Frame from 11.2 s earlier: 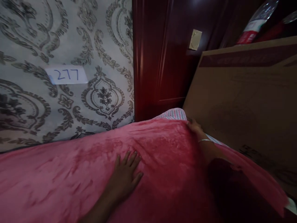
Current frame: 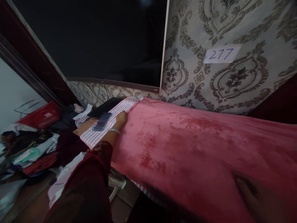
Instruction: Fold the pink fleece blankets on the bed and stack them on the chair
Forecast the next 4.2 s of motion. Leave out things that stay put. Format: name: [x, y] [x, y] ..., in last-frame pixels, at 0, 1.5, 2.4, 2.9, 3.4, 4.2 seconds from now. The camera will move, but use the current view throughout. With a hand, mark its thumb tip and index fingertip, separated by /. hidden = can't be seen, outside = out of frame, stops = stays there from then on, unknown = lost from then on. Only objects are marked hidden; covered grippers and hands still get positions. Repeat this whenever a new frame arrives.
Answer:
pink fleece blanket: [195, 149] [208, 161] [194, 148] [192, 143] [193, 137] hidden
left hand: [126, 114]/[125, 114] [154, 131]/[154, 123] [156, 128]/[156, 120] unknown
right hand: [238, 177]/[233, 176] [225, 162]/[218, 156] [238, 156]/[241, 146] outside unknown

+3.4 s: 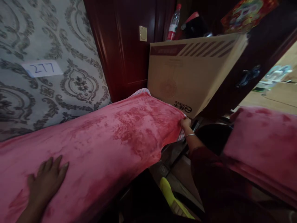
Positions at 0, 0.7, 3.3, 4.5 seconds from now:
pink fleece blanket: [93, 149] hidden [98, 158] [93, 156]
left hand: [63, 164]/[60, 158] [62, 164]/[58, 160] [45, 173]/[51, 169] [38, 170]/[44, 170]

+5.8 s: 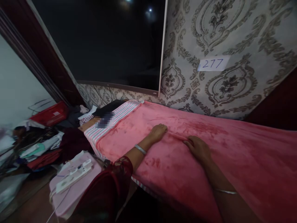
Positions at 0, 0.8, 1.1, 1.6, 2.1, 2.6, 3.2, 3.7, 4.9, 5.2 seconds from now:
pink fleece blanket: [197, 152] [191, 148] [190, 149] [190, 148] [190, 146] [191, 147] stops
left hand: [164, 130]/[166, 132] [128, 110]/[128, 109] [127, 112]/[128, 111] [128, 110]/[128, 111] [128, 109]/[127, 109] [127, 112]/[128, 111] [152, 123]/[151, 124] [149, 119]/[149, 121] [181, 127]/[180, 129] [180, 127]/[180, 128]
right hand: [185, 140]/[186, 141] [185, 139]/[186, 141] [185, 139]/[187, 142] [186, 138]/[187, 141] [188, 136]/[189, 140] [187, 136]/[189, 140] [187, 136]/[189, 140] [186, 135]/[187, 137] [221, 154]/[221, 143] [229, 151]/[225, 150]

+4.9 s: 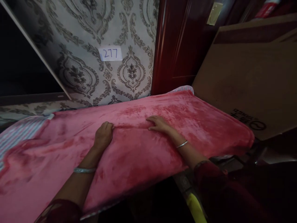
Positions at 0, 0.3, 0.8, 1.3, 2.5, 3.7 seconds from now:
pink fleece blanket: [130, 138] [129, 137] [131, 135] [131, 138] [127, 141] [130, 145]
left hand: [112, 127]/[113, 129] [112, 126]/[113, 128] [113, 131]/[115, 132] [116, 134]/[116, 136] [62, 148]/[64, 148] [34, 156]/[39, 155]
right hand: [147, 129]/[144, 121] [150, 124]/[148, 125] [154, 121]/[153, 124] [152, 125]/[154, 127] [152, 128]/[153, 129] [158, 127]/[158, 128]

